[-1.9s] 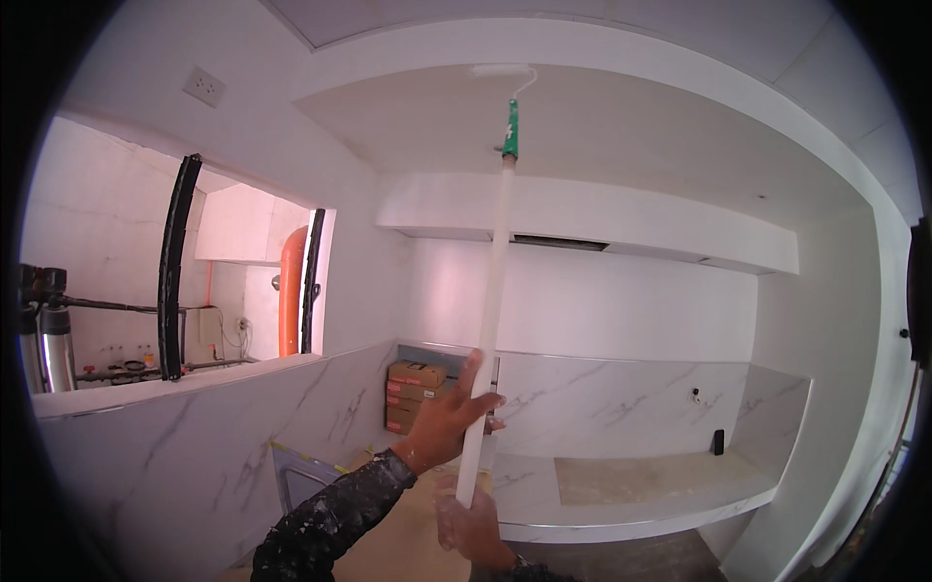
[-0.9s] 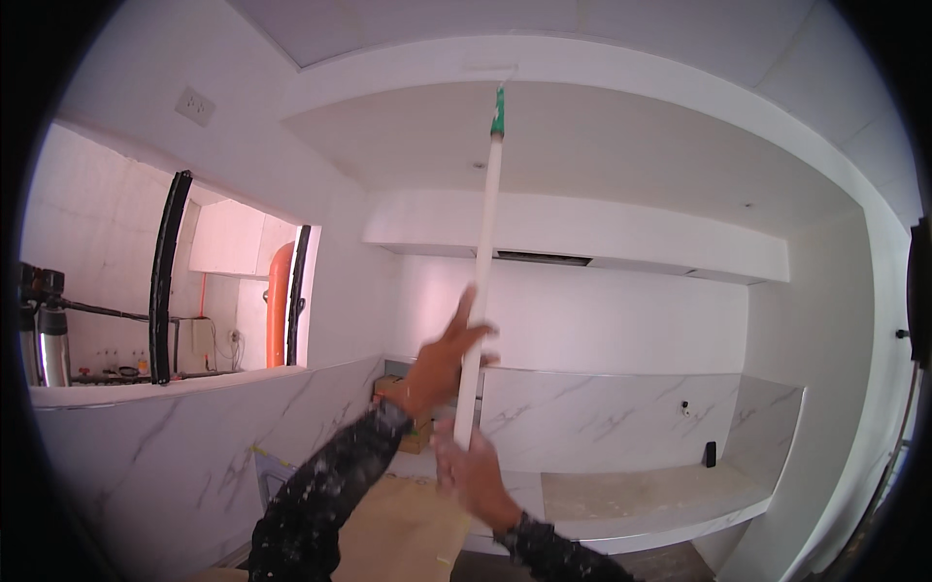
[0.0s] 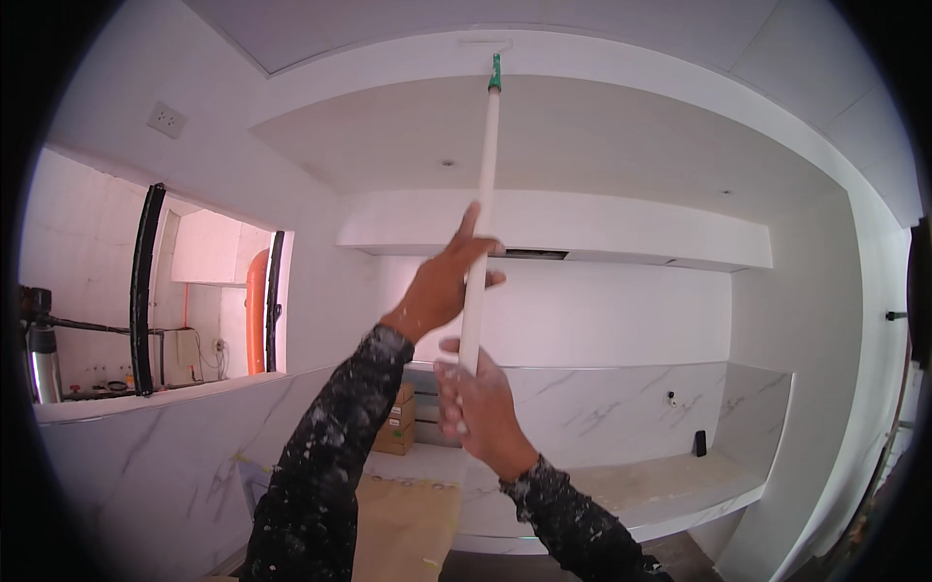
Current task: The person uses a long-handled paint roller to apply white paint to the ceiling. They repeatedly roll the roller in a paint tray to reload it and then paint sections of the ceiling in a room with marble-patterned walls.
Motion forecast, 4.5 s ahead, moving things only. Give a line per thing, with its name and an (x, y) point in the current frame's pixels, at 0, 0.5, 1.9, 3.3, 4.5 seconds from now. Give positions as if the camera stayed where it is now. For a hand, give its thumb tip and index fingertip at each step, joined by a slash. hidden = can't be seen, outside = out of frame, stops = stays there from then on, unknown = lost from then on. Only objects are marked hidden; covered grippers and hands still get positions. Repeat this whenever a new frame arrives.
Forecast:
long-handled paint roller: (485, 196) (504, 281) (500, 297) (674, 277) outside
left hand: (492, 284)/(494, 255) (520, 417)/(518, 394) (497, 336)/(488, 303) (676, 239)/(630, 225) outside
right hand: (443, 370)/(442, 360) (470, 498)/(472, 482) (523, 551)/(510, 533) (738, 445)/(717, 422) unknown

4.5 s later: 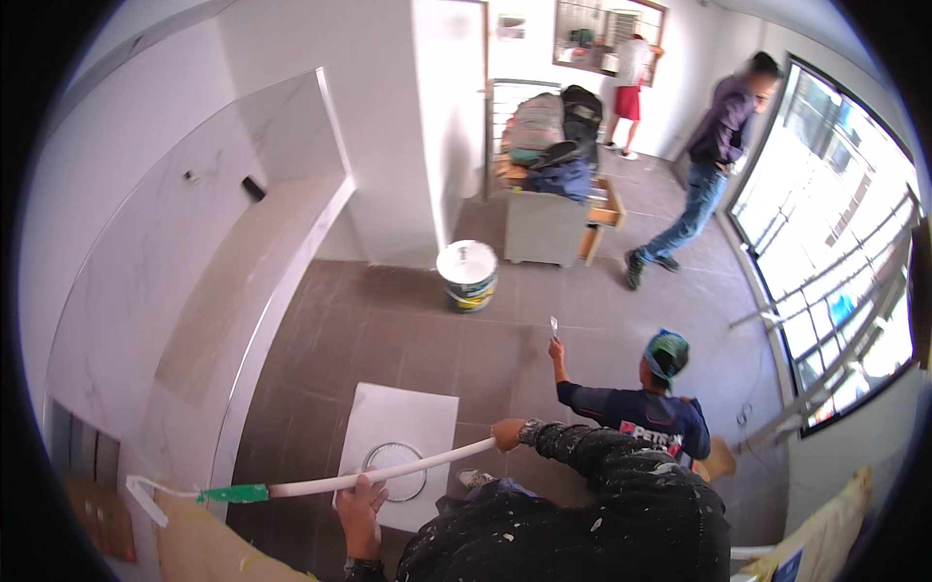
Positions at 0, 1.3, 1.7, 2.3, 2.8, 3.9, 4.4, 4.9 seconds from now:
long-handled paint roller: (323, 485) (404, 450) (417, 444) (417, 442) (412, 442) (415, 441) (429, 442) (435, 430)
left hand: (361, 478)/(360, 470) outside outside outside outside outside outside (403, 539)/(406, 540)
right hand: (503, 449)/(504, 442) (441, 445)/(440, 448) (465, 438)/(465, 438) (471, 433)/(469, 432) (471, 433)/(471, 432) (485, 425)/(480, 426) (479, 432)/(483, 430) (472, 425)/(481, 419)

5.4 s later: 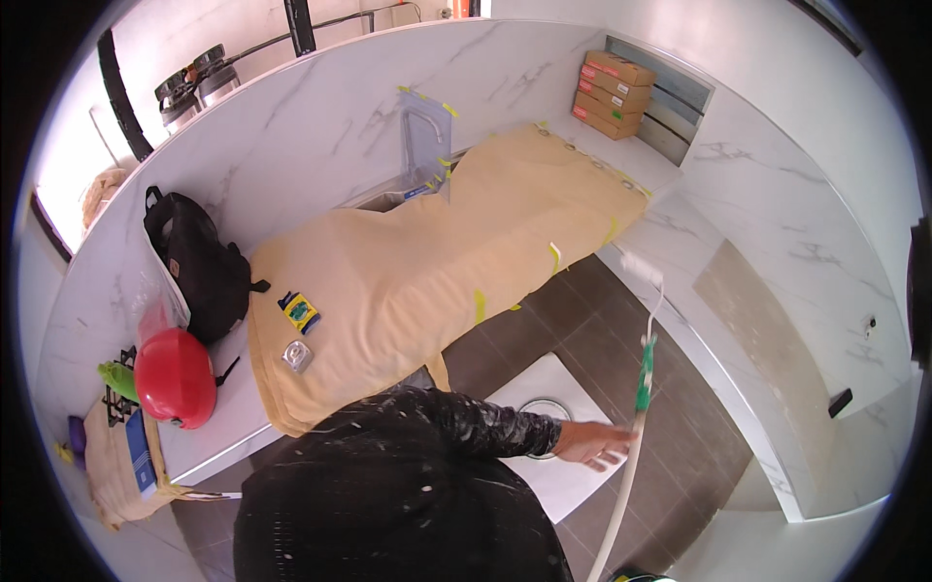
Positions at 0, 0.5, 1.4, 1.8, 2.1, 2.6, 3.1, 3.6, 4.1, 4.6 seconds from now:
long-handled paint roller: (635, 444) (655, 250) outside outside outside outside outside outside outside outside
left hand: (630, 431)/(631, 441) (637, 261)/(643, 254) (349, 238)/(347, 232) (341, 234)/(347, 238) (339, 234)/(341, 237) (331, 229)/(335, 233) (333, 231)/(338, 233) stops
right hand: (540, 509)/(541, 514) (558, 442)/(566, 440) outside outside outside outside outside outside outside outside

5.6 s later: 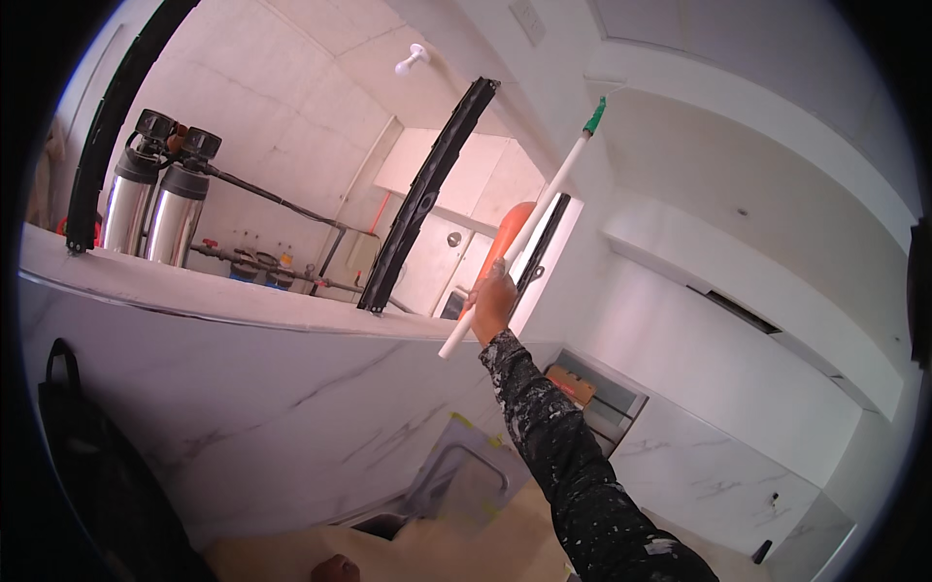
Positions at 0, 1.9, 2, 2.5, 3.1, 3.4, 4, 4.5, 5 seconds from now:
long-handled paint roller: (540, 208) (565, 226) (564, 220) (582, 207) (598, 164) (595, 229) (615, 214) (621, 169) (624, 217)
right hand: (503, 259)/(487, 272) (531, 278)/(515, 293) (526, 276)/(512, 291) (550, 251)/(534, 268) (575, 185)/(559, 200) (560, 287)/(546, 302) (588, 250)/(572, 263) (599, 188)/(586, 196) (591, 264)/(581, 279)

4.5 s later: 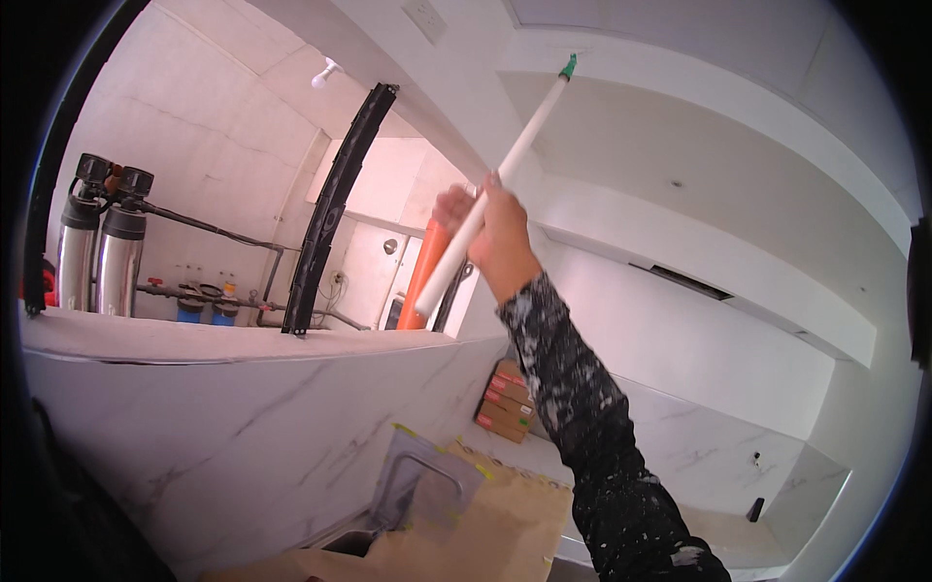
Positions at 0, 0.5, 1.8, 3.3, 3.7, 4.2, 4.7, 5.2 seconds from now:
long-handled paint roller: (514, 156) (526, 205) (542, 225) (571, 213) (594, 150) (569, 208) (564, 223) (584, 179)
left hand: outside outside outside (477, 426)/(455, 393) (533, 259)/(515, 220) (487, 361)/(466, 323) (484, 390)/(462, 353) (526, 278)/(501, 241)
right hand: (492, 179)/(479, 189) (497, 258)/(487, 275) (511, 295)/(495, 313) (520, 290)/(504, 309) (573, 285)/(549, 286) outside outside outside

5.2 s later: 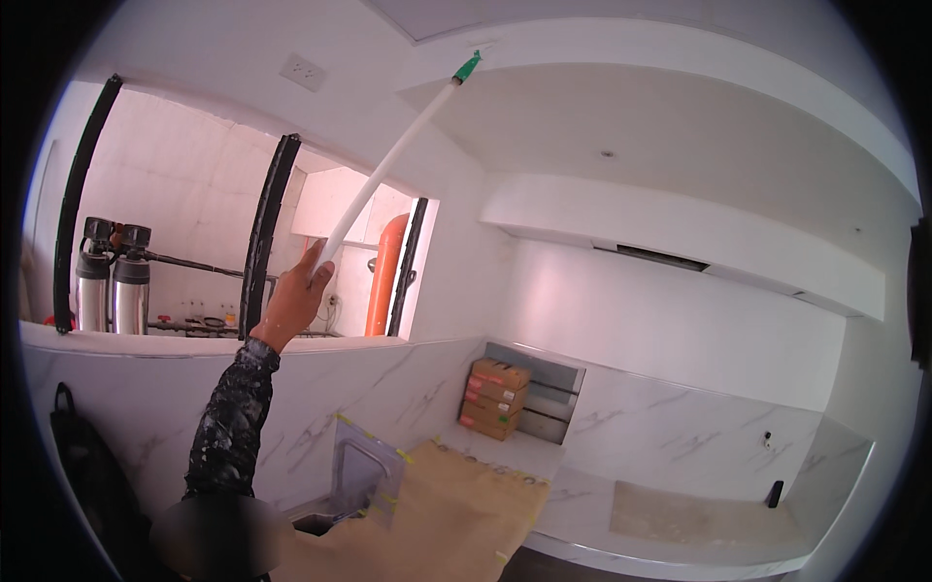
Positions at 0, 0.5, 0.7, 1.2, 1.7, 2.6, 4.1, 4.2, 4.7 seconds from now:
long-handled paint roller: (380, 175) (380, 177) (380, 179) (388, 166) (409, 231) (449, 192) (470, 218) (479, 184) (494, 189)
left hand: (331, 264)/(322, 241) (329, 270)/(322, 247) (326, 274)/(318, 252) (340, 254)/(333, 230) (365, 381)/(346, 353) (399, 326)/(379, 296) (422, 371)/(403, 337) (430, 324)/(412, 288) (455, 324)/(433, 291)
right hand: outside (653, 571)/(689, 520) (675, 555)/(697, 523) (650, 574)/(665, 547) outside/(652, 567) outside outside stops

